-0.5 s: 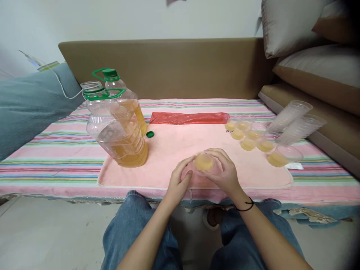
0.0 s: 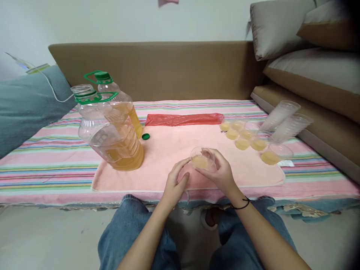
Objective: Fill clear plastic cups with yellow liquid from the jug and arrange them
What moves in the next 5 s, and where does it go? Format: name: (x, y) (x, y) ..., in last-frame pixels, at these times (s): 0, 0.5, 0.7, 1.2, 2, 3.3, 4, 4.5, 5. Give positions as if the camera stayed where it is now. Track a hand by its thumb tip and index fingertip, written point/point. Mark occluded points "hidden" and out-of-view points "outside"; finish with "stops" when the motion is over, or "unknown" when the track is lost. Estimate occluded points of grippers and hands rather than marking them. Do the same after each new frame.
clear plastic cup: (201, 159) (207, 156) (223, 147) (250, 150) (251, 151) hidden (251, 151) stops
left hand: (189, 173)/(191, 159) (190, 173)/(193, 160) (188, 173)/(195, 166) (200, 184)/(211, 180) (199, 185)/(210, 180) (200, 186)/(211, 182) stops
right hand: (196, 167)/(201, 151) (204, 159)/(209, 146) (221, 149)/(229, 140) (247, 149)/(257, 144) (245, 150)/(259, 146) unknown

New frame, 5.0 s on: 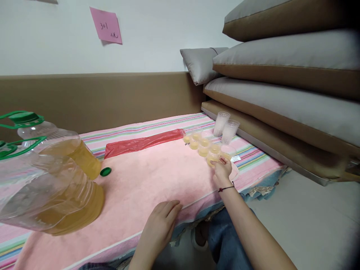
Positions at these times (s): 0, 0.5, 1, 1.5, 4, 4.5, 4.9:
clear plastic cup: hidden hidden hidden hidden (230, 128) (230, 128) (234, 111)
right hand: (219, 154)/(221, 153) (210, 160)/(221, 157) (219, 154)/(221, 154) (211, 159)/(220, 157) (228, 124)/(240, 114) (229, 124)/(243, 112) (232, 112)/(248, 94)

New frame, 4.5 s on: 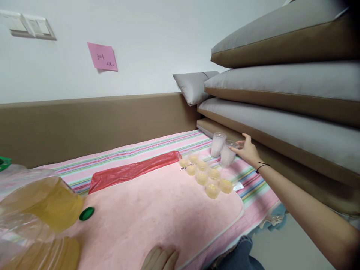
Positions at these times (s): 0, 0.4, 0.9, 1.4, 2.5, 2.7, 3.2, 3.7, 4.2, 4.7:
clear plastic cup: (229, 151) (232, 137) (171, 220) (163, 235) (164, 234) (163, 233) (163, 233) (164, 236) (164, 236) (165, 232)
right hand: (229, 147)/(242, 134) (230, 138)/(245, 120) (169, 225)/(177, 191) (163, 249)/(167, 206) (162, 247)/(166, 206) (162, 247)/(166, 206) (162, 247)/(167, 206) (173, 219)/(176, 204) (170, 220)/(175, 210) (159, 254)/(162, 211)

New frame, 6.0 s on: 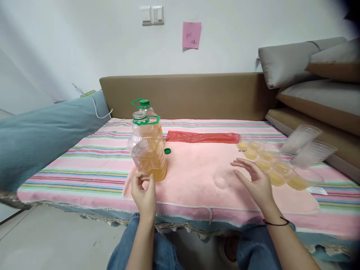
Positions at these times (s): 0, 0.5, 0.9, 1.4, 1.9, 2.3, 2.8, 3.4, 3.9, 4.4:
uncapped plastic jug with green handle: (147, 150) (147, 150) (147, 150) (147, 153) (153, 150) (203, 165) (296, 219) (312, 248) (298, 243) (293, 242)
left hand: (153, 174)/(147, 174) (122, 161)/(118, 162) (120, 156)/(129, 153) (123, 154)/(138, 148) (127, 155)/(142, 147) (178, 192)/(178, 149) unknown
right hand: (233, 171)/(236, 161) (198, 156)/(198, 158) (148, 134)/(146, 121) (149, 167)/(158, 140) (149, 163)/(162, 140) (201, 177)/(214, 145) (310, 243)/(305, 194) (331, 254)/(325, 212) (312, 243)/(304, 205) (303, 239)/(292, 202)

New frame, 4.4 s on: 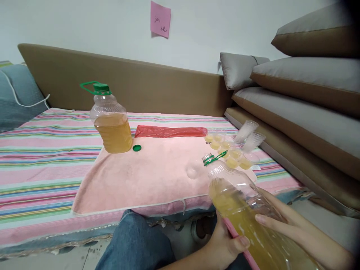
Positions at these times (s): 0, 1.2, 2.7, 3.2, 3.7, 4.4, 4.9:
left hand: (251, 243)/(246, 204) (252, 245)/(249, 207) (250, 241)/(249, 210) stops

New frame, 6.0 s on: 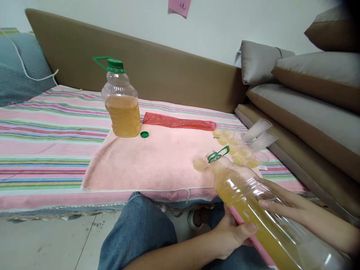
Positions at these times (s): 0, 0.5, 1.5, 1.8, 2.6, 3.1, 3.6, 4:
uncapped plastic jug with green handle: (260, 208) (261, 208) (236, 184) (199, 146) (118, 136) (117, 130) stops
right hand: (258, 198)/(255, 178) (258, 197)/(253, 177) (243, 181)/(242, 150) (199, 169)/(216, 130) (119, 148)/(138, 120) (148, 145)/(163, 114) (217, 150)/(213, 149) (211, 159)/(207, 156)

